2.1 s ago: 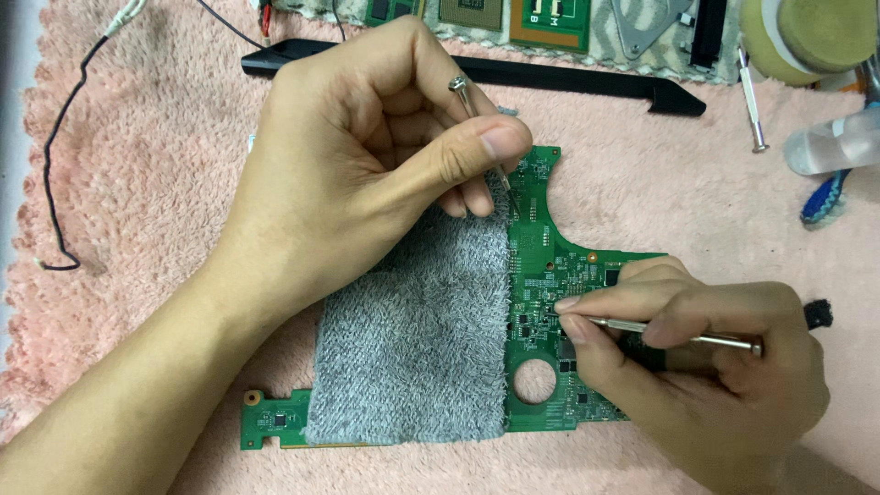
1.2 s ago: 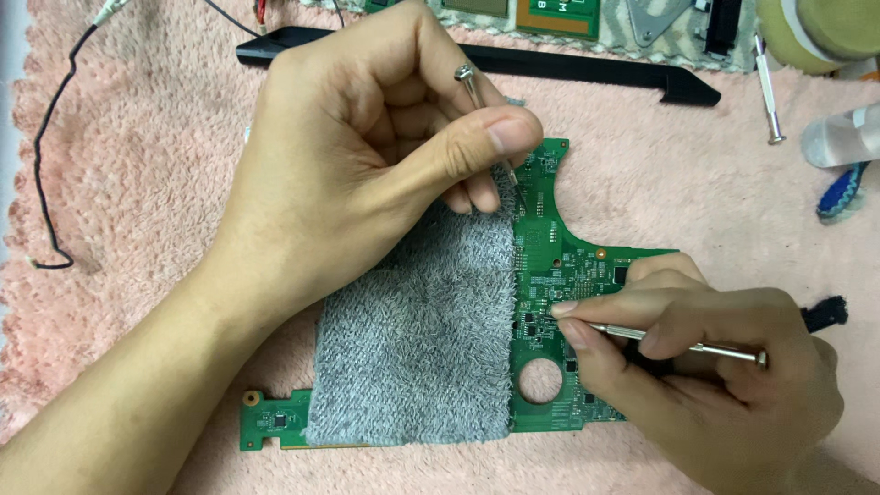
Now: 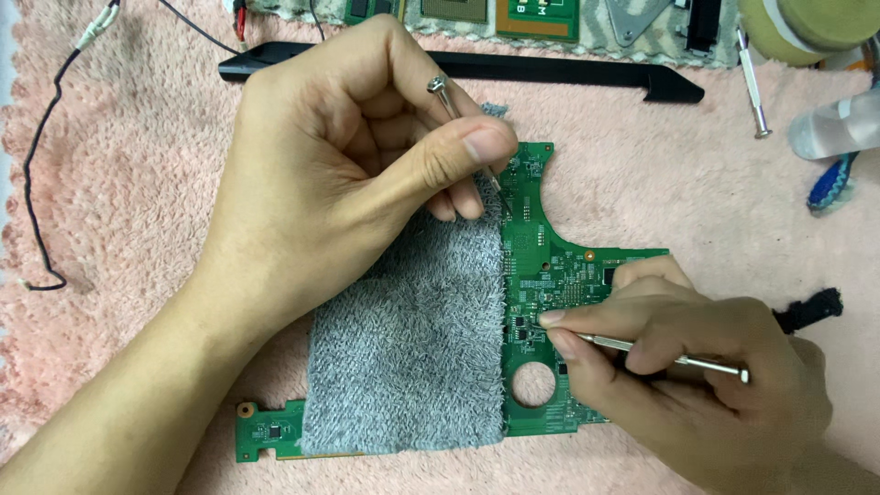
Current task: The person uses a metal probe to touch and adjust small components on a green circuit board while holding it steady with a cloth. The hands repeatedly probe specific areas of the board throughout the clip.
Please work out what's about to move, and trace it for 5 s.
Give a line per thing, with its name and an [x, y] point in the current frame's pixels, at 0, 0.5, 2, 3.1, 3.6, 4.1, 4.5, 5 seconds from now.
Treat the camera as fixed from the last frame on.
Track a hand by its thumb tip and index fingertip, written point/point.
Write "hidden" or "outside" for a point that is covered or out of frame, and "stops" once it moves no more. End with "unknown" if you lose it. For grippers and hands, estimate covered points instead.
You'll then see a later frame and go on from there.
silver precision screwdriver: [635, 348] [641, 340] [623, 356] [615, 351] [620, 352] [633, 346] [613, 350] [617, 348]
right hand: [560, 342]/[628, 347] [565, 328]/[638, 340] [546, 345]/[619, 373] [551, 348]/[618, 369] [554, 347]/[622, 371] [557, 338]/[633, 346] [529, 325]/[609, 351] [541, 333]/[608, 344]

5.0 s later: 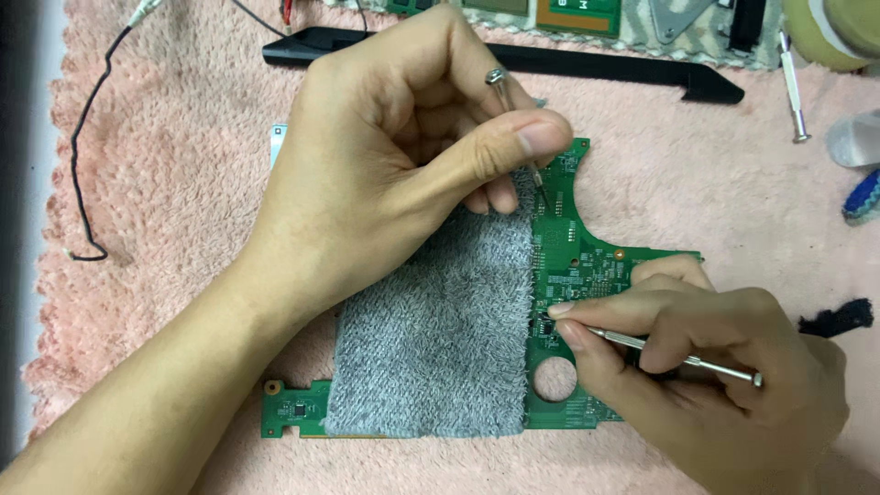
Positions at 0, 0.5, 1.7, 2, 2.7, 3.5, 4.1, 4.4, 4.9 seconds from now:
silver precision screwdriver: [523, 142] [532, 141] [532, 141] [530, 140] [533, 141] [527, 142] [521, 142] [519, 141] [538, 119]
silver precision screwdriver: [650, 346] [649, 346] [662, 341] [656, 346] [641, 344] [637, 344] [645, 338] [639, 342] [650, 326]
left hand: [560, 133]/[494, 131] [566, 132]/[502, 133] [559, 128]/[494, 128] [562, 132]/[507, 132] [569, 132]/[506, 135] [564, 135]/[500, 139] [557, 133]/[493, 142] [556, 133]/[489, 136] [567, 116]/[502, 119]
right hand: [571, 328]/[643, 342] [566, 329]/[646, 352] [578, 323]/[664, 344] [570, 330]/[665, 348] [570, 327]/[653, 351] [574, 322]/[654, 352] [577, 330]/[683, 344] [575, 333]/[674, 355] [580, 326]/[676, 341]

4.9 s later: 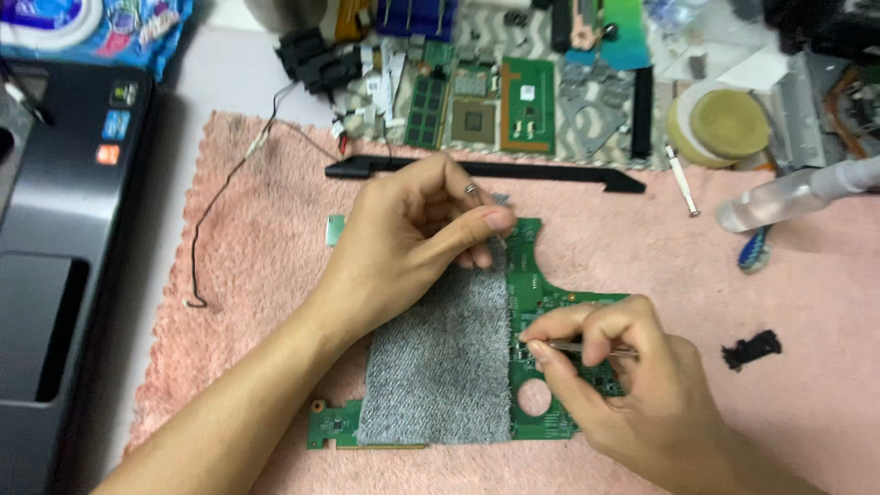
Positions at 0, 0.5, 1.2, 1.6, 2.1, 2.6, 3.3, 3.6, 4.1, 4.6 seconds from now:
silver precision screwdriver: [582, 348] [583, 343] [631, 351] [743, 368] [652, 365] [607, 361] stops
right hand: [538, 353]/[598, 356] [543, 353]/[592, 353] [588, 357]/[599, 348] [682, 372]/[721, 363] [598, 370]/[641, 369] [561, 365]/[599, 367] [562, 364]/[602, 372] [559, 365]/[602, 378] [565, 363]/[612, 372] [559, 359]/[608, 374]

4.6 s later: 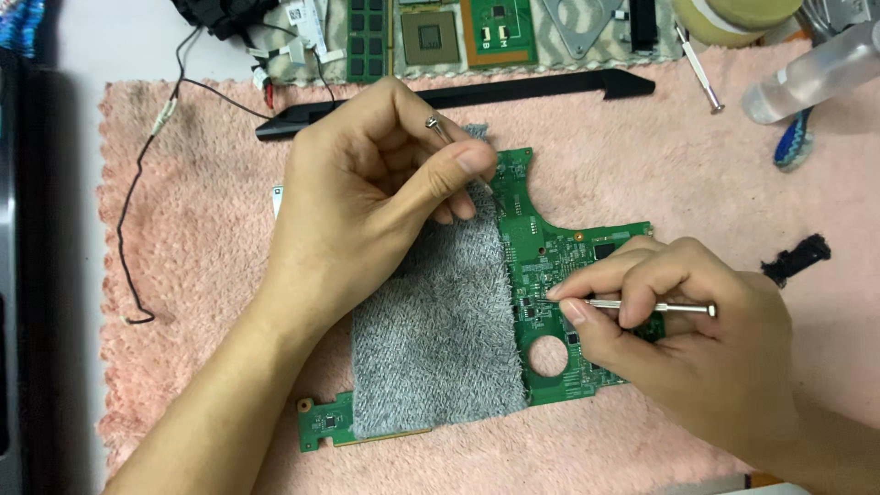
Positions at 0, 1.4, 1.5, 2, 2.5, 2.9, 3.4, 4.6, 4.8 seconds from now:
silver precision screwdriver: [628, 305] [604, 310] [604, 310] [605, 315] [620, 301] [626, 307] [626, 305] [609, 292] [595, 287]
right hand: [571, 304]/[633, 316] [549, 311]/[613, 328] [551, 310]/[613, 326] [550, 322]/[612, 335] [559, 305]/[626, 321] [572, 309]/[636, 322] [569, 312]/[637, 315] [558, 298]/[620, 306] [544, 296]/[567, 308]

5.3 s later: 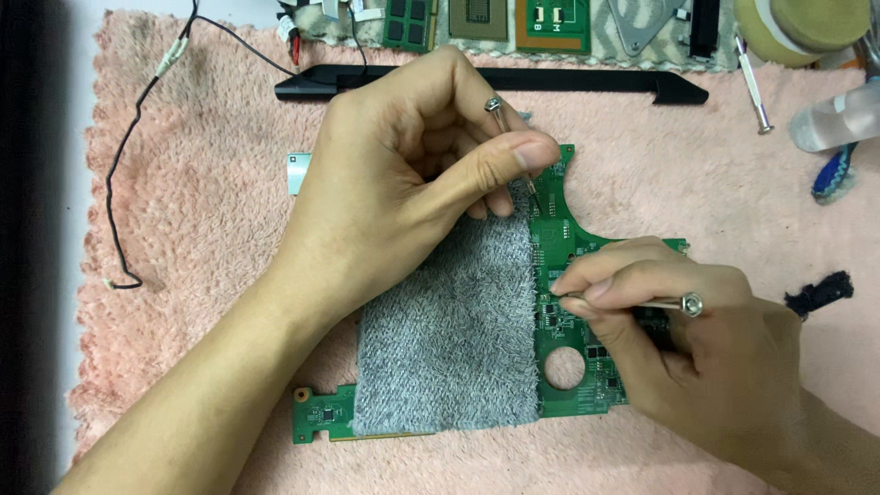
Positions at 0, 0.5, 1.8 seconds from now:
silver precision screwdriver: [623, 298] [712, 259] [674, 290]
right hand: [572, 296]/[606, 293] [639, 280]/[706, 254] [608, 295]/[673, 284]

